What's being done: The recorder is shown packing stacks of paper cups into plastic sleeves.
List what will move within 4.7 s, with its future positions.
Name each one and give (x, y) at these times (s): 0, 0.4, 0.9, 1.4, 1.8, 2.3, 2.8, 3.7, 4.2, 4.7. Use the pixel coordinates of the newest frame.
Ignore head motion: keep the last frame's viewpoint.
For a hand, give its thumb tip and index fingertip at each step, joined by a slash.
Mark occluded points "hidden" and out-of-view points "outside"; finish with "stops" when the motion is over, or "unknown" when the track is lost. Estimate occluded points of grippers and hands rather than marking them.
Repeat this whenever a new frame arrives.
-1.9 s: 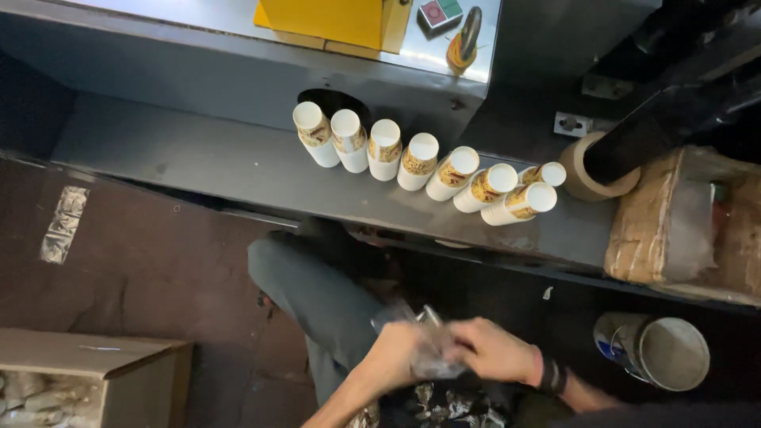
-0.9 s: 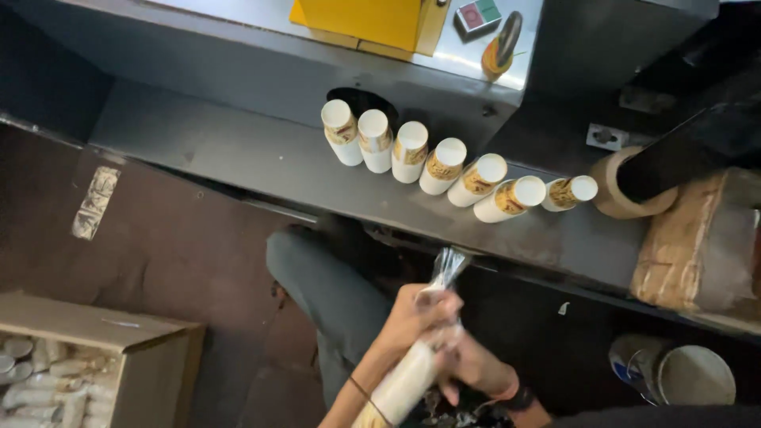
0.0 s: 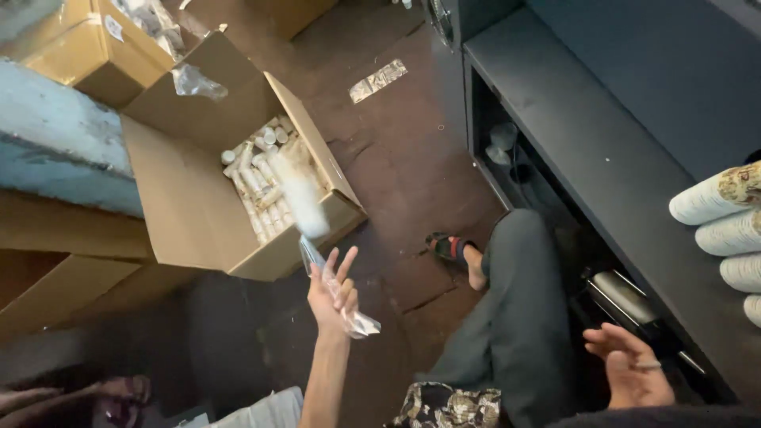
stack of printed paper cups: (754, 310) (754, 310) (754, 310) (754, 310) (754, 310) (754, 310) outside (496, 401) hidden hidden
clear plastic sleeve: (337, 291) (535, 367) (550, 353) (534, 413) outside outside outside (498, 402) hidden hidden
left hand: (333, 259)/(354, 264) (545, 367)/(540, 403) (538, 358)/(540, 373) (569, 374)/(571, 378) (571, 396)/(558, 400) outside (656, 423)/(664, 427) (469, 375)/(472, 367) (424, 245)/(442, 244) (589, 357)/(610, 380)
right hand: (604, 348)/(607, 325) (558, 355)/(555, 351) (581, 357)/(578, 348) (598, 378)/(584, 359) (589, 426)/outside outside outside (571, 412)/(567, 372) unknown

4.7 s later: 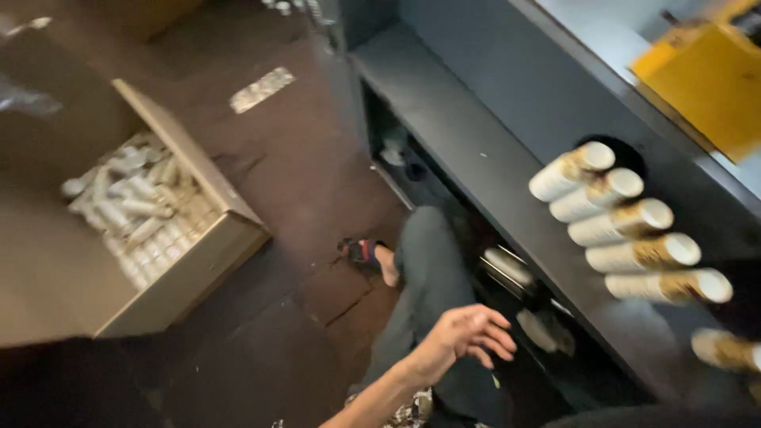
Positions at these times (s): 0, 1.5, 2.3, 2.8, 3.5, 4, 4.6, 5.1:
stack of printed paper cups: (668, 285) (668, 285) (668, 285) (668, 285) (668, 285) (617, 320) (449, 383) (300, 329)
clear plastic sleeve: hidden (486, 326) (470, 337) (530, 350) (589, 382) (675, 322) (470, 370) (298, 330)
clear plastic sleeve: hidden hidden (427, 287) (450, 302) (501, 314) (521, 335) (437, 318) (287, 351)
left hand: (476, 308)/(497, 321) (431, 333)/(439, 309) (432, 302)/(443, 319) (465, 324)/(471, 331) (506, 360)/(501, 368) (554, 314)/(557, 315) (442, 359)/(447, 344) (270, 308)/(295, 299)
right hand: (697, 360)/(721, 321) (529, 305)/(513, 314) (493, 324)/(479, 324) (503, 317)/(492, 322) (526, 388)/(523, 387) (605, 317)/(609, 305) (466, 342)/(451, 346) (451, 331)/(447, 310)

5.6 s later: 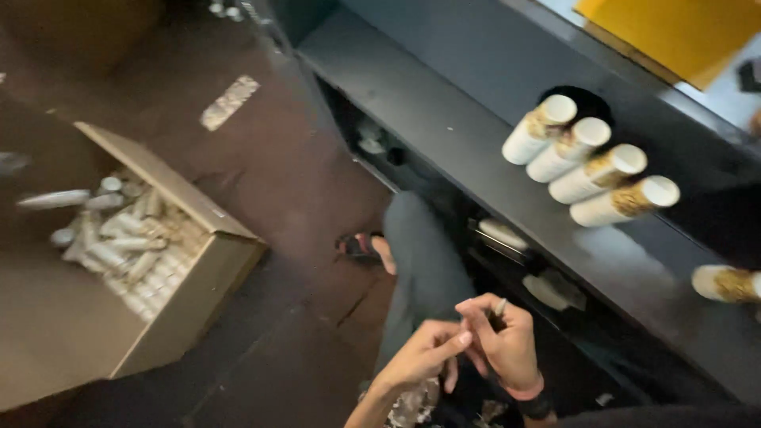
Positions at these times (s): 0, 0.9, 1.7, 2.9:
stack of printed paper cups: (624, 201) (624, 201) (624, 201) (589, 274)
clear plastic sleeve: (416, 386) (471, 327) (474, 340) (598, 276)
left hand: (469, 330)/(481, 352) (462, 321)/(455, 326) (450, 331)/(456, 336) (539, 272)/(549, 278)
right hand: (466, 310)/(459, 308) (485, 310)/(475, 309) (507, 318)/(487, 326) (591, 271)/(598, 254)

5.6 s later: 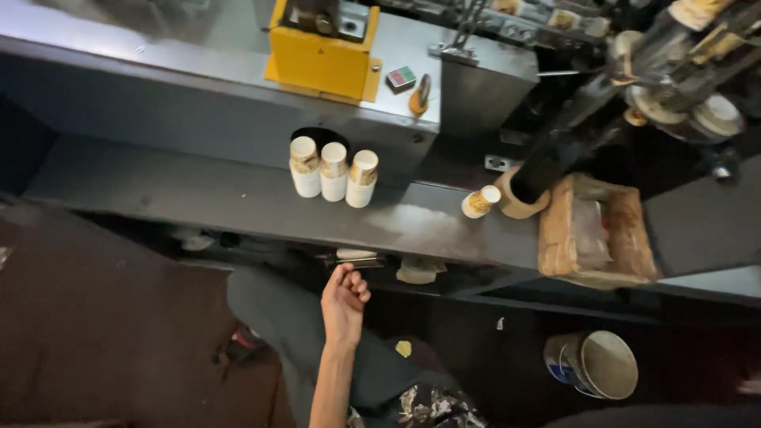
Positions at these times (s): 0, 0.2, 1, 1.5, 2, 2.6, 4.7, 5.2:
tall stack of printed paper cups: hidden (483, 199) (392, 259) (400, 207) (393, 197) (382, 211) stops
short stack of printed paper cups: hidden hidden hidden (342, 280) (340, 281) (347, 287) (474, 211) (474, 211)
left hand: (337, 270)/(349, 269) (322, 275)/(344, 261) (339, 284)/(364, 283) (333, 280)/(352, 277) (333, 280)/(352, 277) (325, 286)/(359, 274) unknown
right hand: (614, 83)/(622, 18) (439, 256)/(439, 206) (365, 286)/(371, 263) (376, 220)/(393, 205) (383, 194)/(398, 164) (347, 301)/(356, 259) (583, 257)/(594, 248) (605, 244)/(601, 240)

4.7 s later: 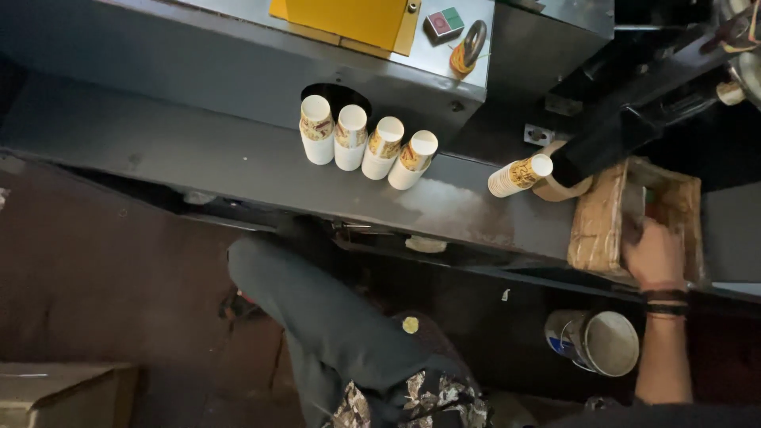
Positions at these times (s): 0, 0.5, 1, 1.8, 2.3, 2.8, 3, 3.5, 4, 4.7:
clear plastic sleeve: hidden (643, 215) (592, 230) (315, 355) (322, 344) (308, 351) (348, 352) (335, 359) (333, 346) (326, 366)
clear plastic sleeve: hidden hidden hidden hidden hidden hidden (247, 340) (294, 385) hidden hidden
right hand: (619, 226)/(632, 216) (649, 215)/(645, 210) (601, 237)/(593, 236) (327, 355)/(324, 336) (337, 340)/(327, 316) (334, 351)/(319, 336) (353, 331)/(339, 323) (354, 319)/(348, 316) (346, 335)/(339, 337) (345, 327)/(329, 336)

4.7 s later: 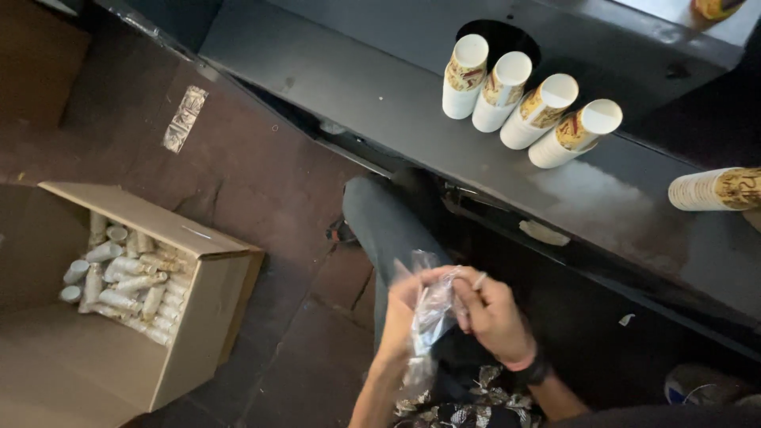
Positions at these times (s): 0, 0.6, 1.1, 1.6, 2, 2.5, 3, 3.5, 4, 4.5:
tall stack of printed paper cups: (574, 134) (574, 134) (574, 134) (567, 166) (460, 296) (421, 359) (407, 363) (58, 294) hidden hidden
clear plastic sleeve: (430, 316) (444, 316) (498, 321) (575, 175) (452, 300) (421, 349) (408, 357) (58, 294) hidden hidden
clear plastic sleeve: hidden hidden (465, 261) (506, 222) (462, 233) (394, 306) (374, 306) (315, 337) (422, 297) (415, 292)
left hand: (444, 286)/(451, 278) (447, 298)/(447, 300) (493, 295)/(499, 296) (528, 178)/(531, 175) (489, 246)/(492, 254) (422, 328)/(428, 309) (397, 330)/(396, 311) (296, 299)/(297, 278) (438, 311)/(432, 286) (424, 291)/(423, 290)
right hand: (460, 287)/(440, 288) (470, 304)/(465, 313) (530, 321)/(521, 314) (575, 156)/(580, 142) (505, 263)/(496, 268) (443, 276)/(427, 288) (400, 340)/(398, 304) (423, 291)/(416, 269) (430, 295)/(433, 294) (443, 281)/(437, 289)

